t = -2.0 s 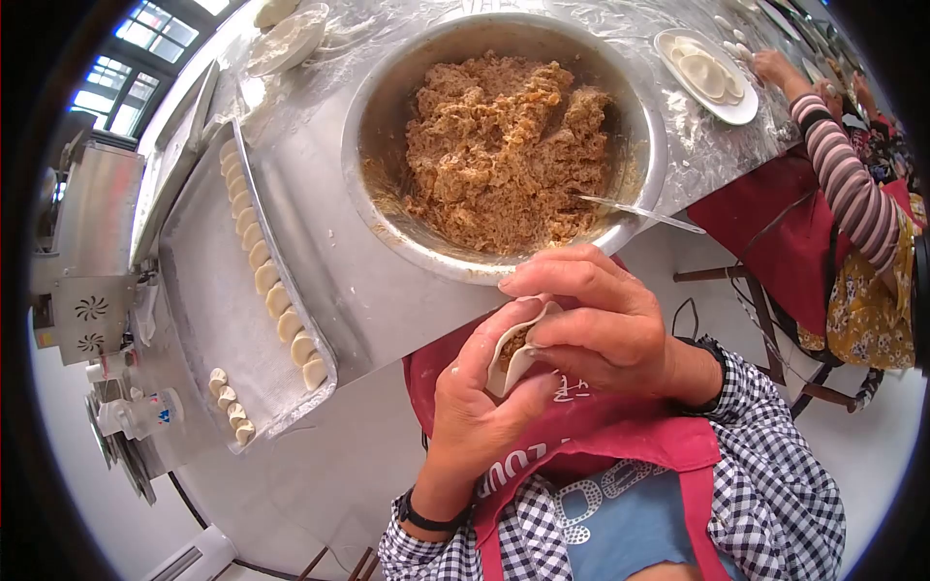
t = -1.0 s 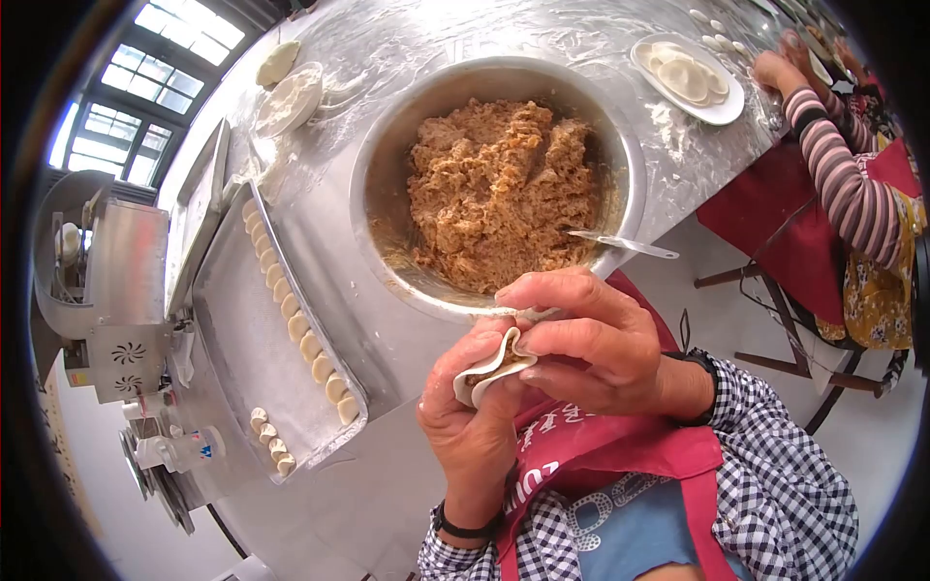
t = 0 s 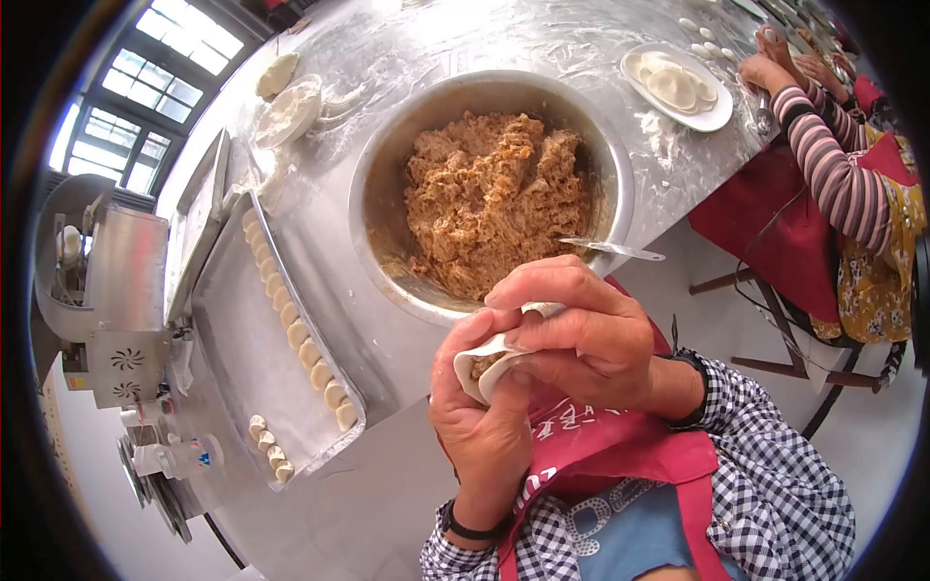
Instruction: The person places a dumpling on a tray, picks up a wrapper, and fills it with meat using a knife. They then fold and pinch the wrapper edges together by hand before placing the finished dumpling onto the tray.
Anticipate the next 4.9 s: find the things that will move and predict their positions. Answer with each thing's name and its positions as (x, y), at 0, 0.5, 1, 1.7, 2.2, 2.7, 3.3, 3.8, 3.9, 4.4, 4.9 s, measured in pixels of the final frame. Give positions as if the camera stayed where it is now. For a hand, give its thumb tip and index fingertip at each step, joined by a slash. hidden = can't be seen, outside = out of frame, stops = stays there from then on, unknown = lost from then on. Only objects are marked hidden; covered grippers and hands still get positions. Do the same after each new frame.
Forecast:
white pleated dumpling: (490, 367) (486, 377) (493, 381) (499, 384) (505, 384) (498, 366) stops
left hand: (520, 371)/(476, 312) (517, 372)/(474, 321) (517, 389)/(489, 329) (527, 382)/(489, 327) (532, 385)/(505, 324) (525, 366)/(486, 318) (524, 370)/(497, 318) stops
right hand: (513, 361)/(520, 337) (510, 366)/(516, 344) (502, 381)/(508, 355) (510, 380)/(522, 360) (515, 388)/(522, 367) (511, 374)/(520, 349) (515, 385)/(517, 356) (511, 369)/(517, 350) (516, 365)/(519, 351) (514, 366)/(515, 352) (516, 359)/(518, 346)

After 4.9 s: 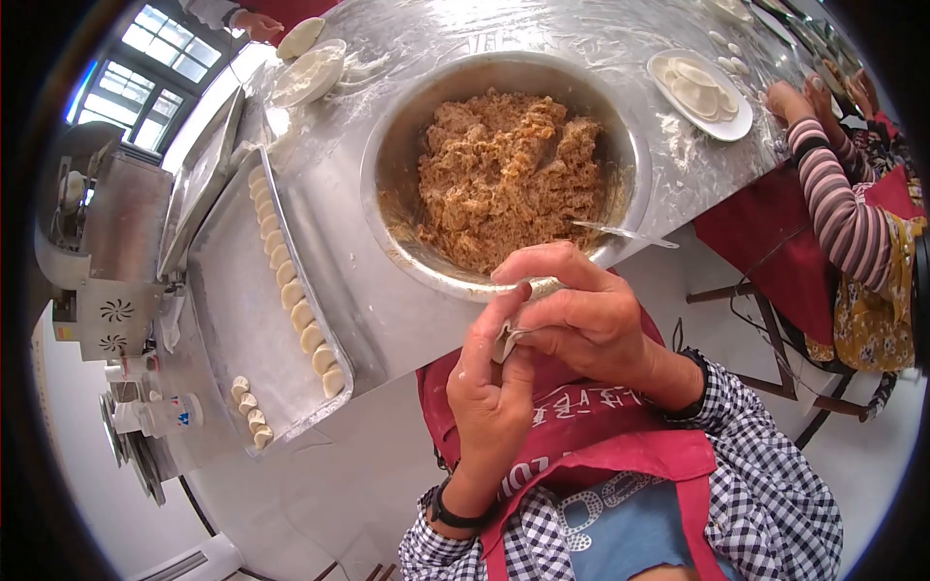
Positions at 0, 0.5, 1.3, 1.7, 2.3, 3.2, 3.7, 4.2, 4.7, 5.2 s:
white pleated dumpling: (507, 337) (513, 333) (518, 344) (515, 334) (523, 345) (537, 349) (549, 350) (541, 349) (533, 349) (533, 345)
left hand: (525, 339)/(508, 287) (526, 339)/(504, 284) (528, 344)/(491, 285) (514, 342)/(507, 293) (525, 351)/(497, 290) (474, 337)/(530, 312) (469, 341)/(534, 317) (481, 338)/(536, 309) (477, 333)/(526, 306) (496, 332)/(522, 304)
right hand: (522, 331)/(527, 317) (523, 341)/(525, 322) (525, 339)/(526, 324) (522, 333)/(528, 320) (528, 345)/(523, 331) (524, 366)/(513, 336) (523, 368)/(529, 347) (531, 373)/(531, 350) (525, 364)/(524, 342) (524, 357)/(525, 344)

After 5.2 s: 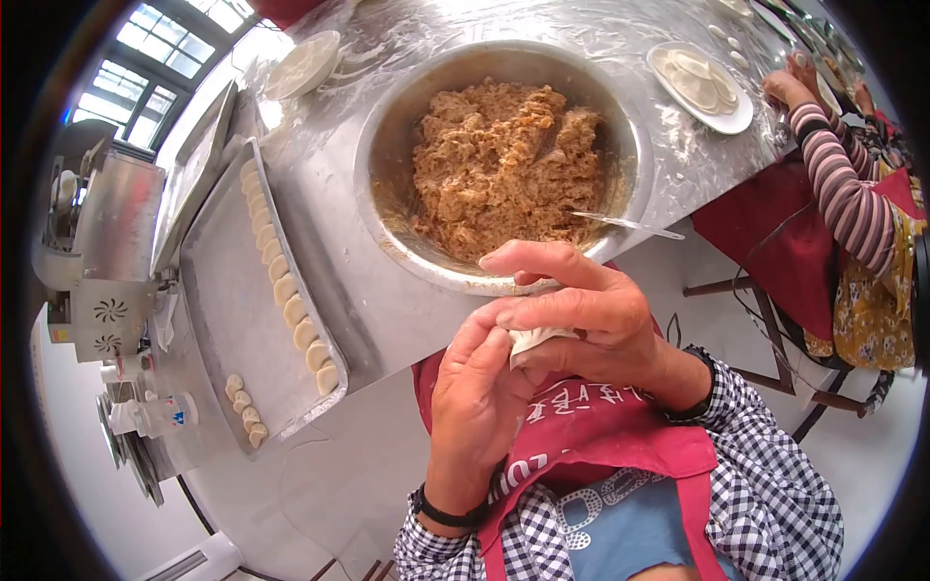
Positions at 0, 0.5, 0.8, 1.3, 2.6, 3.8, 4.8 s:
white pleated dumpling: (533, 341) (521, 332) (510, 350) (497, 348) (508, 340) (520, 348) (527, 344)
left hand: (495, 328)/(522, 298) (489, 323)/(513, 291) (480, 317)/(501, 276) (461, 320)/(491, 277) (453, 318)/(513, 297) (481, 317)/(538, 288) (485, 318)/(547, 301)
right hand: (524, 354)/(526, 340) (517, 360)/(512, 333) (512, 350)/(505, 325) (496, 351)/(488, 320) (517, 363)/(515, 347) (527, 370)/(527, 355) (529, 380)/(536, 360)

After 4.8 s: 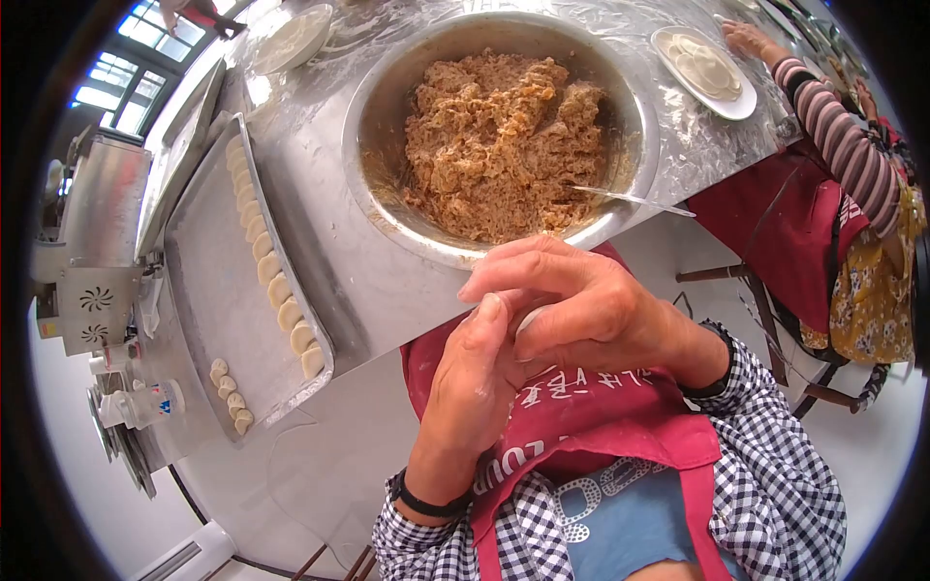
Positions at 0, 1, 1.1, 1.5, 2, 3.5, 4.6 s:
white pleated dumpling: (529, 322) (530, 329) (530, 316) (527, 324) (518, 319) (195, 352) (291, 369)
left hand: (484, 294)/(549, 278) (456, 289)/(540, 265) (451, 289)/(533, 263) (444, 286)/(529, 262) (441, 293)/(513, 258) (183, 357)/(181, 331) (283, 374)/(286, 356)
right hand: (531, 362)/(539, 341) (526, 354)/(524, 322) (531, 352)/(528, 317) (519, 339)/(514, 300) (507, 346)/(497, 292) (620, 310)/(627, 288) (713, 193)/(706, 163)

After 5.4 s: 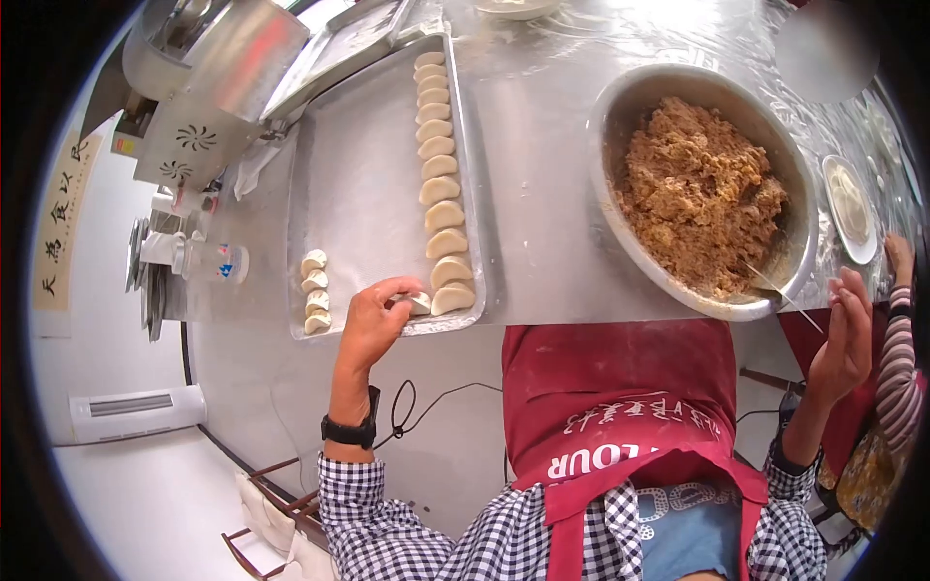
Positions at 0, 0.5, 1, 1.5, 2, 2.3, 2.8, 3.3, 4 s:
round dumpling wrapper: hidden hidden (849, 204) (853, 217) (866, 210) (814, 322) (670, 316) (651, 347) (638, 341)
left hand: (404, 304)/(415, 290) (459, 290)/(464, 269) (546, 302)/(567, 295) (565, 316)/(583, 308) (660, 354)/(677, 344) (744, 400)/(756, 309) (668, 297)/(681, 277) (663, 333)/(659, 314) (643, 324)/(642, 303)
right hand: (841, 305)/(844, 286) (868, 241)/(870, 231) (862, 214)/(867, 206) (860, 216)/(863, 215) (881, 201)/(877, 183) (844, 319)/(848, 287) (838, 327)/(852, 301) (793, 304)/(801, 287) (795, 282)/(797, 273)

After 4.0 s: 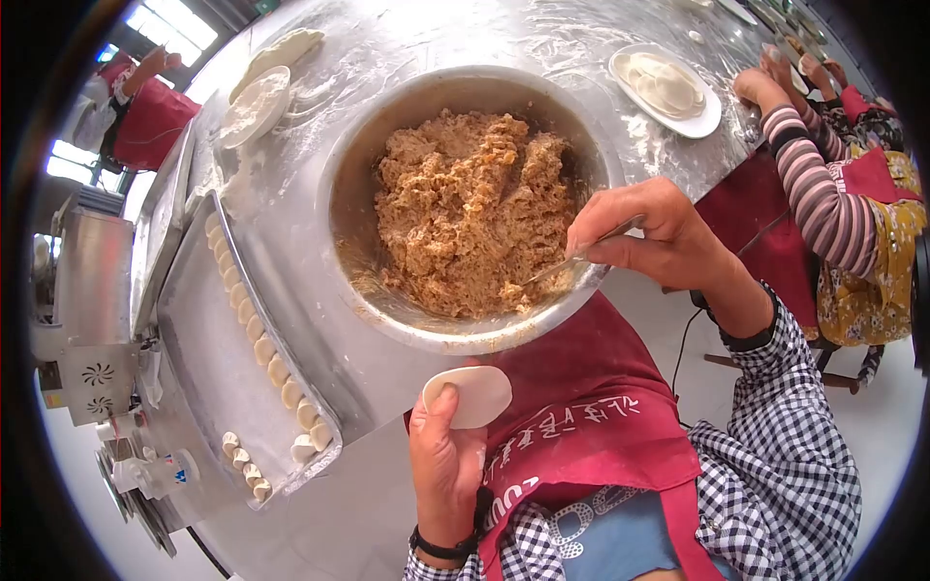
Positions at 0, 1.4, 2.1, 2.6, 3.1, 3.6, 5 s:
round dumpling wrapper: (468, 397) (456, 399) (458, 406) (459, 405) (459, 404) (455, 403) (486, 379)
flat metal filling knife: (574, 259) (491, 408) (529, 379) (527, 374) (530, 362) (573, 246) (580, 300)
left hand: (450, 390)/(451, 363) (403, 400)/(439, 369) (405, 402)/(438, 377) (403, 400)/(440, 372) (401, 398)/(438, 369) (398, 401)/(432, 367) (441, 367)/(462, 338)
right hand: (587, 253)/(582, 244) (568, 439)/(557, 430) (570, 359)/(553, 358) (576, 343)/(558, 337) (572, 335)/(553, 329) (619, 264)/(616, 258) (621, 297)/(610, 292)

